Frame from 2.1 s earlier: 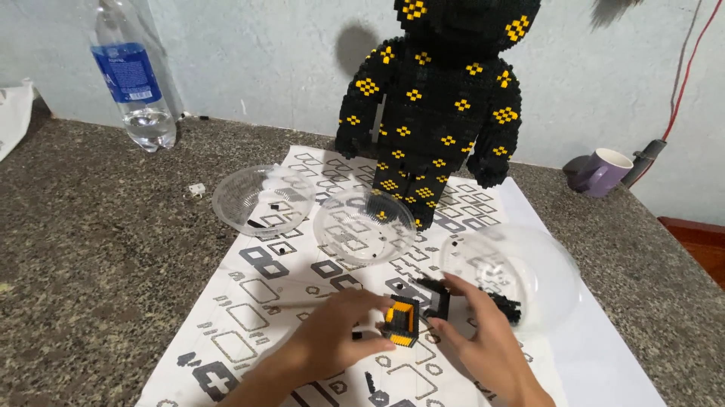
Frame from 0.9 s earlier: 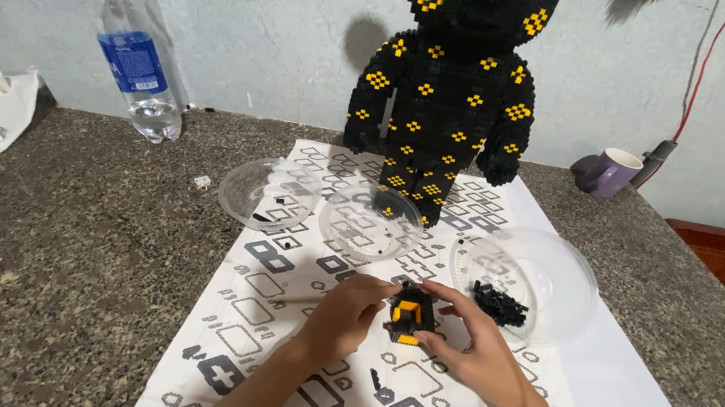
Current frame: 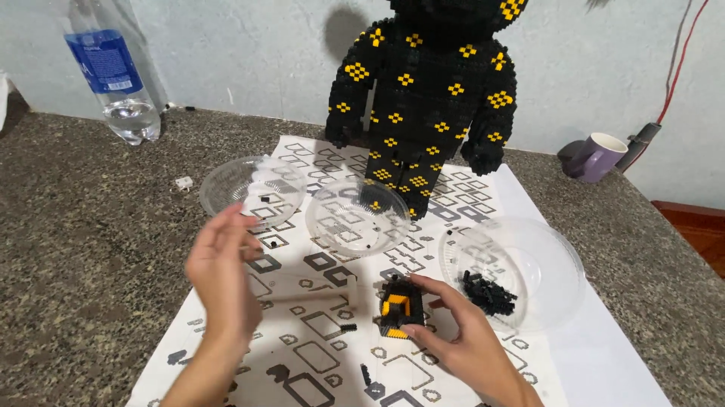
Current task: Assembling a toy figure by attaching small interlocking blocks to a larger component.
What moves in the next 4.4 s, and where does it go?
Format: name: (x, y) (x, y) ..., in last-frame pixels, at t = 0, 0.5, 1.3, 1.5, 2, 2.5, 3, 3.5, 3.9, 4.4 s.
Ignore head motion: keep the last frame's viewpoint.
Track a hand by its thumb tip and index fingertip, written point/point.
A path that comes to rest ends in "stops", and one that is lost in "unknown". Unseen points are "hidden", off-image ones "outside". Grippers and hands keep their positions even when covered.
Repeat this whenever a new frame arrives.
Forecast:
left hand: (241, 220)/(240, 205) (315, 243)/(330, 242) (379, 297)/(392, 279) (384, 329)/(387, 309) (390, 332)/(381, 326) stops

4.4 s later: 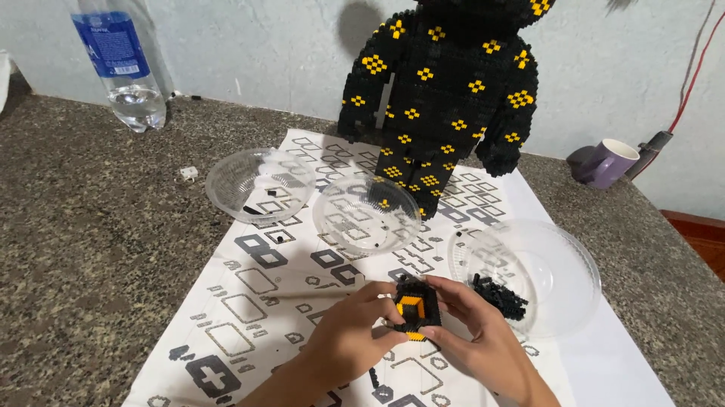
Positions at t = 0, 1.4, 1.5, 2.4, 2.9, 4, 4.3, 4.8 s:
black and yellow block assembly: (412, 312) (419, 295) stops
black C-shaped block piece: (431, 302) (444, 299) stops
left hand: (403, 336)/(393, 326) (405, 319)/(405, 316) (405, 319)/(405, 315) (410, 321)/(404, 317) stops
right hand: (423, 326)/(423, 281) (436, 331)/(447, 275) (435, 331)/(446, 274) (441, 323)/(447, 274) (440, 326)/(448, 273) stops

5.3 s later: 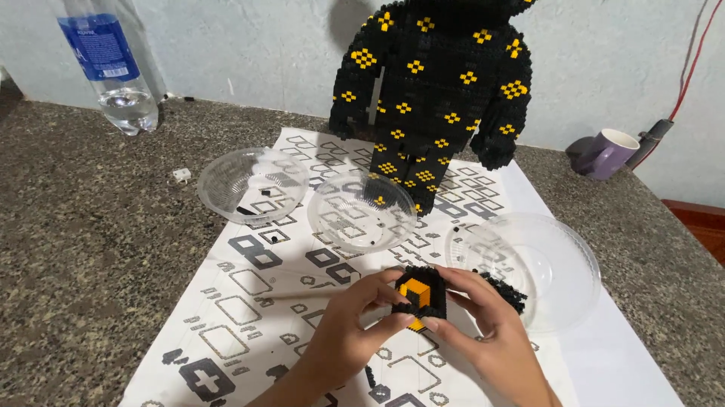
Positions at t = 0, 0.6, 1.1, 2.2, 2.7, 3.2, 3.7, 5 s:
black and yellow block assembly: (415, 300) (409, 303) (395, 293) (406, 278) (406, 279) (406, 279) (405, 278) (399, 314)
black C-shaped block piece: (436, 292) (428, 290) (423, 285) (433, 274) (434, 276) (435, 275) (433, 274) (419, 303)
small white-headed hammer: (310, 295) hidden hidden hidden hidden hidden hidden (338, 290)
left hand: (406, 317)/(400, 306) (405, 308)/(402, 307) (399, 301)/(396, 297) (402, 309)/(414, 295) (403, 308)/(413, 295) (409, 311)/(416, 300) (407, 307)/(414, 297) (336, 296)/(336, 279)
right hand: (429, 317)/(431, 272) (426, 314)/(427, 276) (423, 316)/(411, 302) (425, 314)/(419, 301) (427, 317)/(420, 301) (429, 316)/(418, 300) (426, 314)/(417, 298) (401, 335)/(413, 268)

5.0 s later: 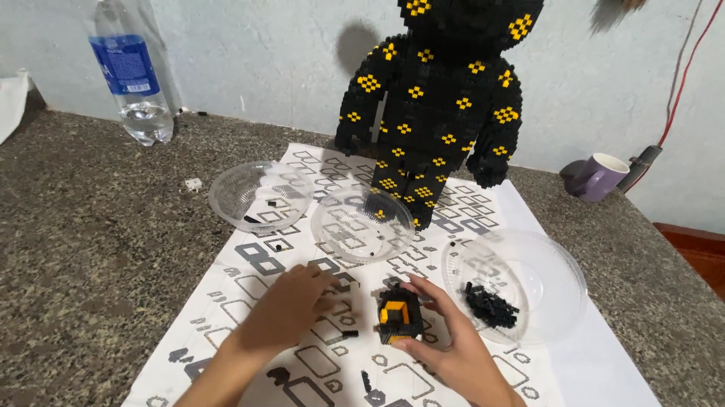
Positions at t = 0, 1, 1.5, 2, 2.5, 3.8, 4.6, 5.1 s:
small white-headed hammer: (338, 296) (379, 332) (361, 299) (363, 298) (354, 303) (291, 318) stops
left hand: (335, 302)/(336, 286) (384, 319)/(402, 308) (370, 284)/(381, 274) (369, 289)/(380, 275) (360, 289)/(368, 284) (393, 330)/(390, 327) stops
right hand: (396, 340)/(410, 277) (398, 339)/(403, 284) (398, 338)/(403, 285) (400, 341)/(404, 285) (403, 342)/(409, 283) (405, 337)/(403, 296) (409, 335)/(407, 296) (412, 335)/(406, 295)

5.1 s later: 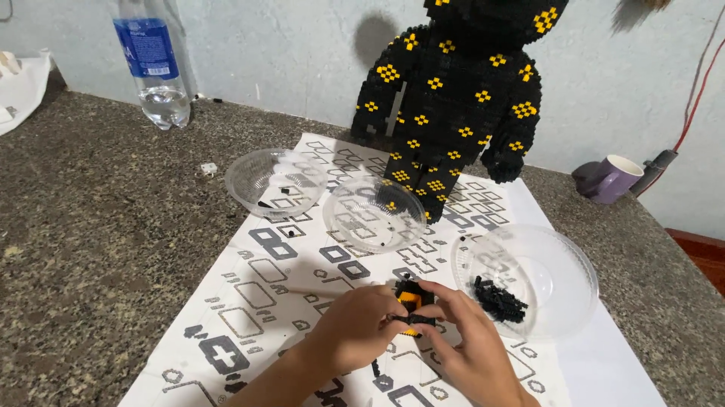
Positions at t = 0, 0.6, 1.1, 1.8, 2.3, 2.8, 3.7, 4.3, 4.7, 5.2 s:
black and yellow block assembly: (410, 309) (412, 312) (409, 310) (403, 310) (401, 311) (397, 310) (390, 315) (393, 319) (399, 311) (398, 312)
black C-shaped block piece: (427, 301) (444, 276) (427, 298) (446, 290) (422, 289) (440, 305) (432, 324) stops
left hand: (403, 320)/(401, 319) (404, 322)/(400, 329) (395, 332)/(400, 312) (385, 323)/(389, 313) (387, 330)/(384, 318) (376, 336)/(383, 317) (398, 297)/(398, 295) (397, 313)/(393, 309) (392, 328)/(392, 321) (388, 325)/(395, 323)
right hand: (423, 324)/(418, 285) (441, 310)/(457, 266) (422, 327)/(420, 288) (444, 311)/(439, 291) (418, 324)/(412, 304) (422, 326)/(423, 313) (404, 297)/(395, 269) (412, 306)/(410, 266) (401, 335)/(396, 286) (401, 333)/(393, 284)

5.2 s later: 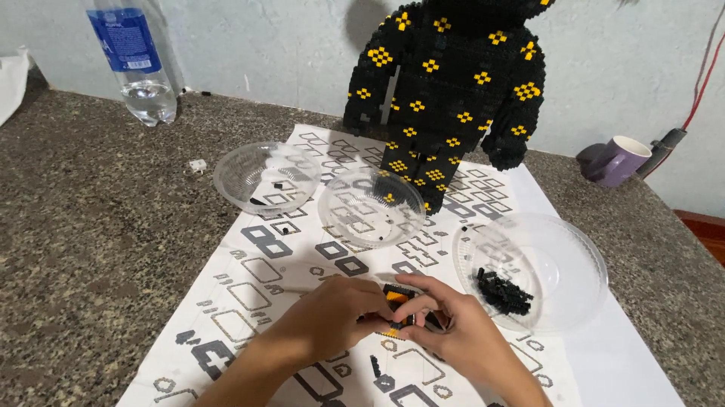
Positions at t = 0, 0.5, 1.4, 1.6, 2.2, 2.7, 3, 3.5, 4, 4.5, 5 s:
black C-shaped block piece: (434, 321) hidden hidden hidden hidden (442, 303) (444, 300) (412, 286) (407, 295) stops
small white-headed hammer: (298, 289) (298, 289) (344, 293) (343, 268) (358, 305) (353, 312) (364, 291) (285, 290) (285, 290) (285, 290) hidden
left hand: (388, 324)/(394, 322) (385, 321)/(395, 318) (355, 297)/(345, 289) (356, 271)/(355, 281) (372, 311)/(375, 312) (366, 319)/(374, 315) (375, 298)/(381, 292) (328, 277)/(323, 285) (376, 275)/(388, 270) (371, 279)/(388, 274) (374, 296)/(382, 291)
right hand: (401, 331)/(392, 281) (397, 334)/(390, 282) (400, 331)/(388, 285) (400, 330)/(386, 283) (397, 329)/(385, 280) (440, 309)/(436, 270) (436, 323)/(435, 274) (413, 315)/(417, 250) (402, 315)/(406, 256) stops

